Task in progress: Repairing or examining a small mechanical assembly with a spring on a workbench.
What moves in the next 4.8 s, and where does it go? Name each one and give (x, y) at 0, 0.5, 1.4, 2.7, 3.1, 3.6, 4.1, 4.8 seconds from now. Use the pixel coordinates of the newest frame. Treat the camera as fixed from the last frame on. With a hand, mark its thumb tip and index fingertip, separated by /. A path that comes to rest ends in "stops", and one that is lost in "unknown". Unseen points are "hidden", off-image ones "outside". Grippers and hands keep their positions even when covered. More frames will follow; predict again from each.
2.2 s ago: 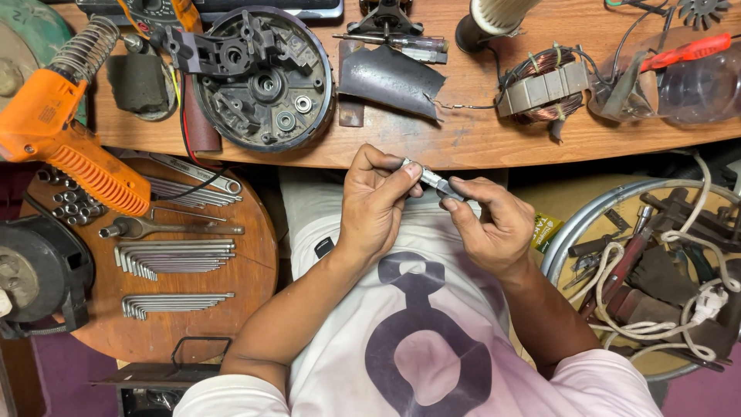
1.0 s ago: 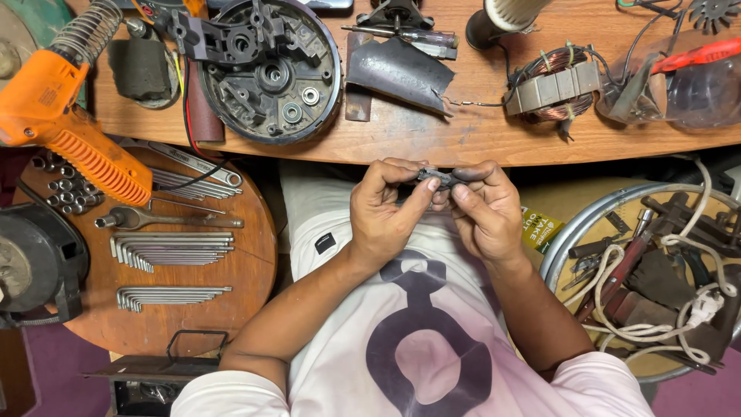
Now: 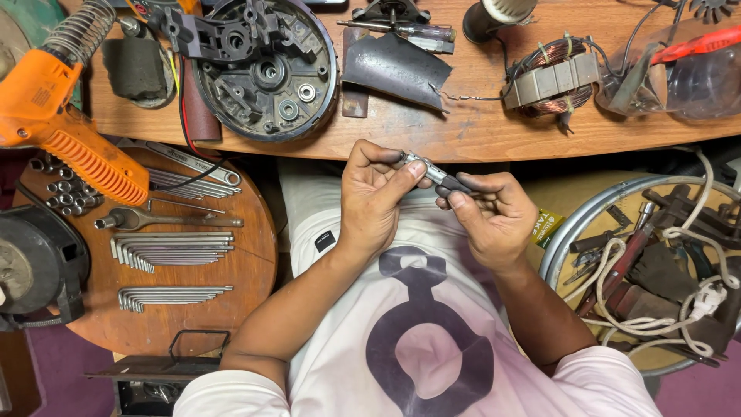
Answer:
small silver metal brush holder: (431, 171) (429, 171) (430, 170) (418, 160) (424, 164) (432, 169) stops
dark carbon brush with spring: (456, 185) (454, 187) (456, 183) (473, 185) (466, 180) (455, 177) stops
left hand: (418, 167)/(395, 157) (417, 164)/(397, 156) (418, 162)/(402, 155) (405, 150)/(388, 147) (411, 154)/(392, 150) (420, 160)/(399, 154) (419, 159)/(396, 154) (422, 164)/(398, 156)
right hand: (455, 196)/(466, 177) (450, 194)/(463, 179) (452, 189)/(461, 174) (476, 188)/(476, 185) (473, 180)/(470, 186) (465, 177)/(460, 189) stops

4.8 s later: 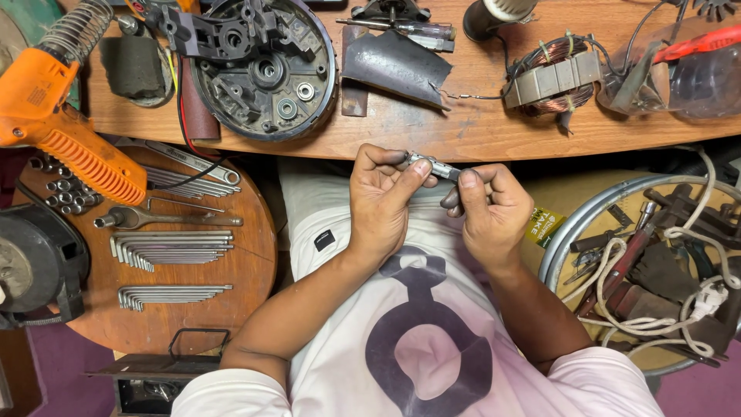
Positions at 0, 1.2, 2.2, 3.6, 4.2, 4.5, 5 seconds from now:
small silver metal brush holder: (435, 167) (441, 172) (440, 181) (446, 199) (451, 206) stops
left hand: (425, 163)/(401, 155) (428, 164)/(409, 159) (420, 160)/(407, 156) (430, 184)/(425, 166) (437, 193)/(439, 170) (440, 195)/(441, 179) (435, 186)/(434, 180)
right hand: (467, 173)/(459, 183) (462, 182)/(455, 190) (455, 198)/(456, 191) (452, 247)/(449, 224) (452, 251)/(453, 231) stops

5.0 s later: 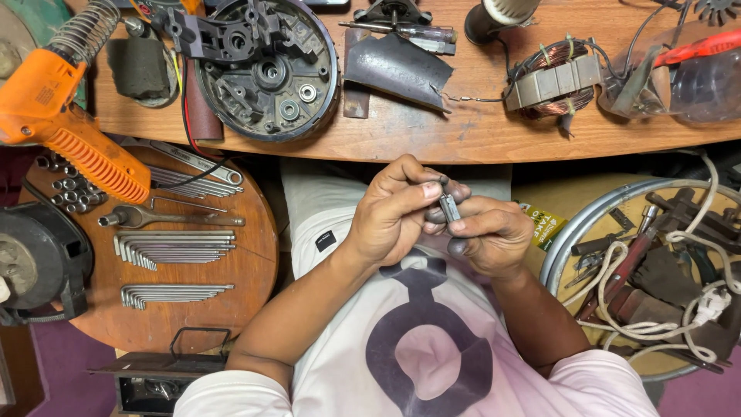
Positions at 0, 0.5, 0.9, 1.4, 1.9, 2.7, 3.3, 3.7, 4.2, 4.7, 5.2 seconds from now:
small silver metal brush holder: (449, 207) (452, 205) (460, 204) (462, 211) (460, 211) (459, 209) (451, 208) (456, 213) (434, 201) (431, 209) (429, 227)
left hand: (434, 186)/(433, 180) (437, 189)/(435, 184) (436, 190)/(433, 179) (445, 205)/(436, 193) (441, 205)/(437, 195) (444, 209)/(441, 196) (439, 201)/(433, 192) (441, 200)/(434, 192) (435, 176)/(435, 166) (435, 179)/(432, 171) (445, 204)/(446, 195)
right hand: (446, 248)/(448, 231) (447, 248)/(449, 230) (484, 244)/(475, 228) (494, 241)/(482, 222) (480, 249)/(474, 230) (455, 253)/(460, 233) (447, 251)/(454, 227) (450, 237)/(464, 218) (421, 216)/(439, 207) (457, 215)/(456, 184) (457, 196)/(455, 189)

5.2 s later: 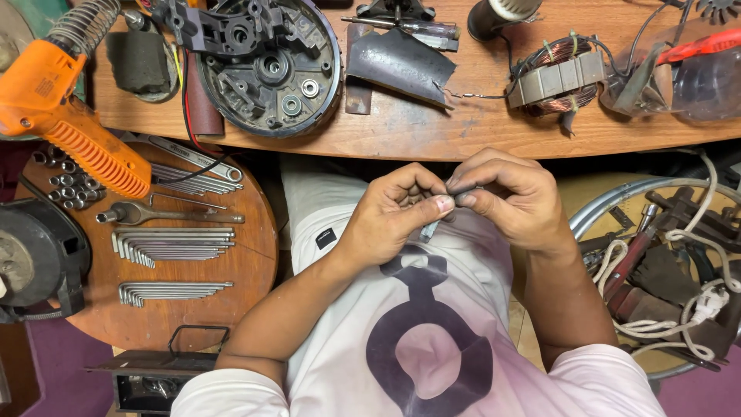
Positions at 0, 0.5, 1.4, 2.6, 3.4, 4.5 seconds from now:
small silver metal brush holder: (431, 226) (447, 210) (440, 202) hidden hidden hidden
twisted copper wire lead: (474, 95) (474, 95) (474, 95) (454, 104) (451, 115) (452, 121)
left hand: (447, 204)/(448, 194) (449, 202)/(451, 187) (438, 195)/(443, 192) (417, 122)/(422, 120) (439, 117)/(444, 117) (445, 127)/(452, 124)
right hand: (459, 195)/(456, 188) (459, 187)/(455, 183) (451, 190)/(449, 184) (472, 108)/(457, 95) (457, 120)/(458, 110) (456, 123)/(456, 113)

